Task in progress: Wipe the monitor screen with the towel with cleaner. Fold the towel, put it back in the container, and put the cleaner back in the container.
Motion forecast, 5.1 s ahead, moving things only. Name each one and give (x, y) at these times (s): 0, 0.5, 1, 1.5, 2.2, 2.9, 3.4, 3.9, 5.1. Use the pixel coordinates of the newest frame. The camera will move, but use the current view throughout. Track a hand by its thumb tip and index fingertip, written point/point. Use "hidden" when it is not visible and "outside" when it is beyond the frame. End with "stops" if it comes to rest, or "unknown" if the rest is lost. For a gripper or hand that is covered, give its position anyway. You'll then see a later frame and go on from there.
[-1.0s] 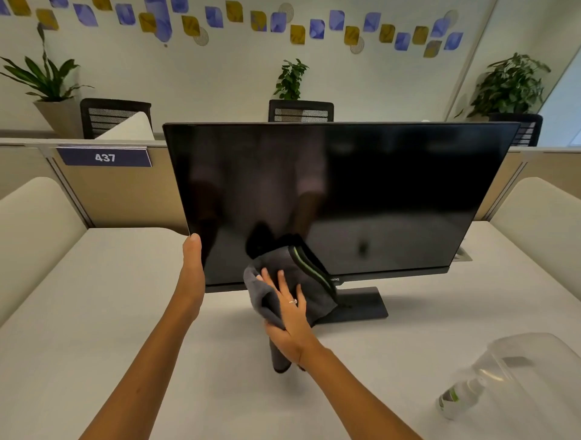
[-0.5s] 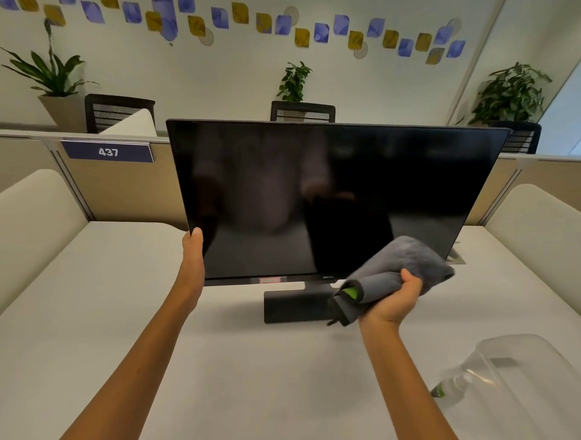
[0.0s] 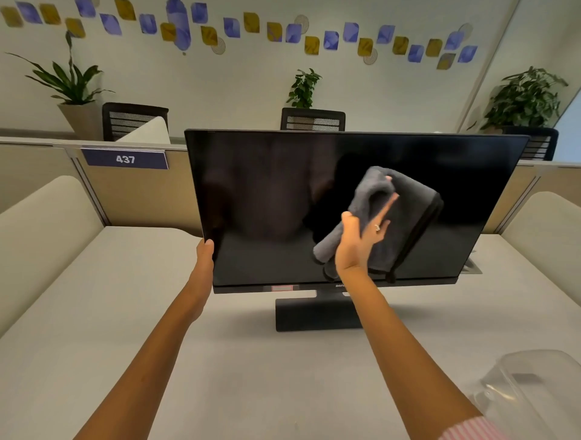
gray towel with green trim: (386, 220) (301, 256) (332, 297) (343, 361) outside outside outside outside outside
left hand: (207, 242)/(211, 237) (206, 242)/(210, 238) (212, 250)/(212, 250) (216, 301)/(221, 295) outside outside outside (319, 417)/(366, 436) outside
right hand: (346, 214)/(394, 192) (269, 291)/(253, 256) (303, 322)/(291, 289) (337, 334)/(334, 333) (433, 422)/(408, 430) outside outside outside/(483, 426) outside

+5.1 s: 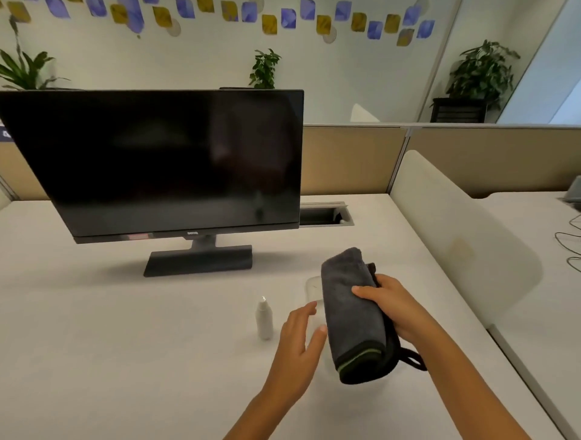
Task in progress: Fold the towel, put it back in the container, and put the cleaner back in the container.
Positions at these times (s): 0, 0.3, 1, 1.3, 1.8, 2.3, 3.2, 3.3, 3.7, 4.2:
gray towel with green trim: (357, 318) (358, 329) (346, 323) (354, 319) (354, 326) (360, 333) stops
small white spray bottle: (264, 319) (264, 319) (264, 319) (264, 319) (264, 319) (264, 319) (312, 273) (327, 280) (318, 293) (317, 294)
left hand: (330, 327)/(322, 304) (343, 357)/(325, 318) (348, 360)/(326, 323) (348, 362)/(326, 324) (341, 359)/(328, 322) (348, 364)/(335, 343) (335, 417)/(336, 362) (341, 407)/(339, 358) (335, 409)/(333, 361) (335, 409)/(334, 362)
right hand: (350, 288)/(352, 284) (347, 302)/(351, 300) (343, 312)/(349, 287) (316, 329)/(319, 290) (319, 324)/(337, 288) (319, 282)/(318, 288) (318, 258)/(319, 247) (330, 265)/(332, 254) (317, 278)/(317, 269) (316, 278)/(317, 267)

